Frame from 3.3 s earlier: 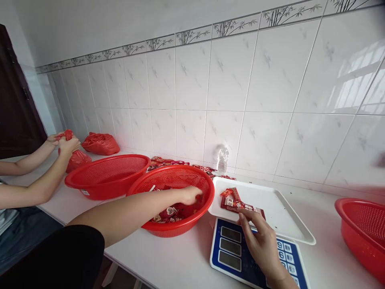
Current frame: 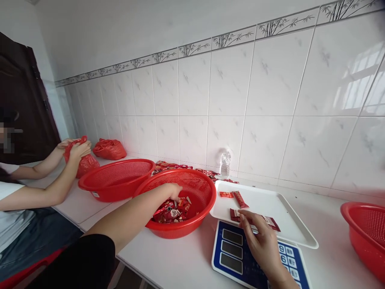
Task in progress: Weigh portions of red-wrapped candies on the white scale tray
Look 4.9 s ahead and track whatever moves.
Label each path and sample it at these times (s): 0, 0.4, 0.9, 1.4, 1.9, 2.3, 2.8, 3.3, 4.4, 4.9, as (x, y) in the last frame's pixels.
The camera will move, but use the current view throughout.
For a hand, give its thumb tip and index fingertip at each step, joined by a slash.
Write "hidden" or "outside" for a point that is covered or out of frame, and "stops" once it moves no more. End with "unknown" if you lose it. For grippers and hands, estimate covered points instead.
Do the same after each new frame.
bunch of red-wrapped candies: hidden hidden hidden hidden hidden hidden (186, 191) (226, 183) (230, 203) (230, 203)
left hand: (181, 208)/(182, 197) (187, 210)/(183, 196) (187, 207)/(183, 194) (185, 205)/(183, 191) (186, 205)/(183, 191) (186, 204)/(183, 192) (188, 189)/(185, 191) (226, 187)/(228, 183) (194, 215)/(195, 200) (195, 220)/(200, 218)
right hand: (242, 219)/(238, 215) (241, 220)/(237, 215) (241, 222)/(238, 217) (241, 222)/(237, 217) (241, 222)/(237, 218) (241, 222)/(237, 217) (244, 219)/(239, 215) (257, 210)/(253, 207) (249, 213)/(247, 210) (248, 214)/(246, 211)

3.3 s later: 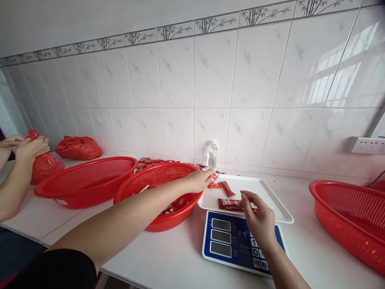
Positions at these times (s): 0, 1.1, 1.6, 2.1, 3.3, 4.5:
bunch of red-wrapped candies: (213, 176) (218, 192) stops
small white stick candy: hidden hidden hidden hidden (190, 175) (216, 189)
left hand: (213, 179)/(215, 175) (182, 211)/(183, 195) (183, 215)/(188, 213) unknown
right hand: (243, 197)/(239, 195) (235, 201)/(233, 199) (235, 203)/(232, 200) (234, 202)/(232, 200) (239, 198)/(236, 196) (239, 197)/(235, 195)

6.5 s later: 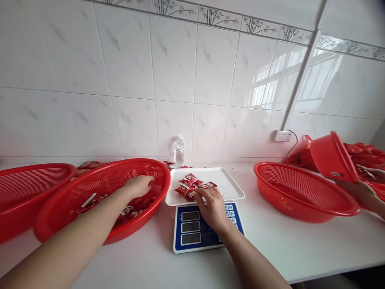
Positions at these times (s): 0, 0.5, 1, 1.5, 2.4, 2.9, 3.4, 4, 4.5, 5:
long dark red snack packet: (203, 189) (203, 189) (203, 189) (203, 189) (203, 189) (203, 189) (203, 189) (203, 189) (181, 190) (195, 185)
bunch of red-wrapped candies: (188, 185) (188, 185) (188, 185) (187, 191) (186, 185) (209, 160) (297, 179) hidden hidden hidden
left hand: (154, 185)/(155, 184) (162, 190)/(165, 183) (174, 208)/(177, 201) (172, 207)/(175, 199) (173, 206)/(177, 201) (173, 205)/(176, 203) (174, 206)/(177, 203) (172, 205)/(176, 204) (172, 209)/(177, 204) (173, 208)/(178, 207)
right hand: (197, 193)/(193, 193) (196, 196)/(192, 193) (200, 188)/(182, 178) (194, 185)/(187, 180) (183, 187)/(188, 186) (210, 162)/(213, 165) (292, 174)/(291, 175) (205, 195)/(200, 185) (192, 194)/(182, 185) (205, 189)/(199, 183)

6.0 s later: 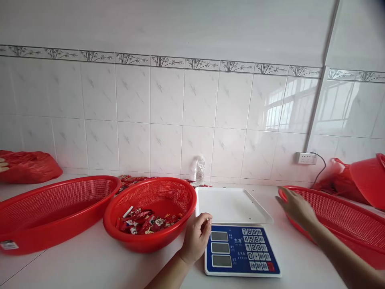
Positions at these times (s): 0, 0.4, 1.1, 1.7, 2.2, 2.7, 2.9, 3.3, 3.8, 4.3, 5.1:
bunch of flat red candy packets: hidden hidden hidden (181, 212) (174, 200) (205, 187) (218, 199) (222, 204) stops
bunch of red and white candies: hidden hidden hidden hidden hidden hidden hidden hidden (181, 215) (173, 208) (213, 194)
left hand: (211, 222)/(214, 222) (212, 226)/(216, 226) (168, 236)/(181, 222) (177, 223)/(178, 218) (175, 199)/(178, 194) (201, 177)/(200, 176) (215, 186)/(213, 184) (203, 190)/(202, 188) (176, 231)/(180, 218) (167, 212)/(178, 197) (213, 194)/(210, 185)
right hand: (276, 196)/(276, 188) (225, 227)/(217, 219) (233, 228)/(228, 222) (232, 227)/(226, 224) stops

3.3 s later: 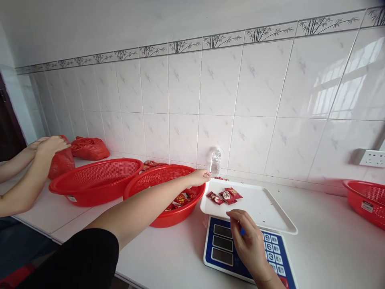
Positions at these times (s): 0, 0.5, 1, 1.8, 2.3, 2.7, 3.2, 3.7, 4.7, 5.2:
bunch of red and white candies: hidden (186, 200) (178, 193) (217, 186) (214, 191) stops
left hand: (211, 180)/(211, 178) (183, 213)/(188, 202) (175, 195)/(187, 183) (221, 186)/(220, 176) unknown

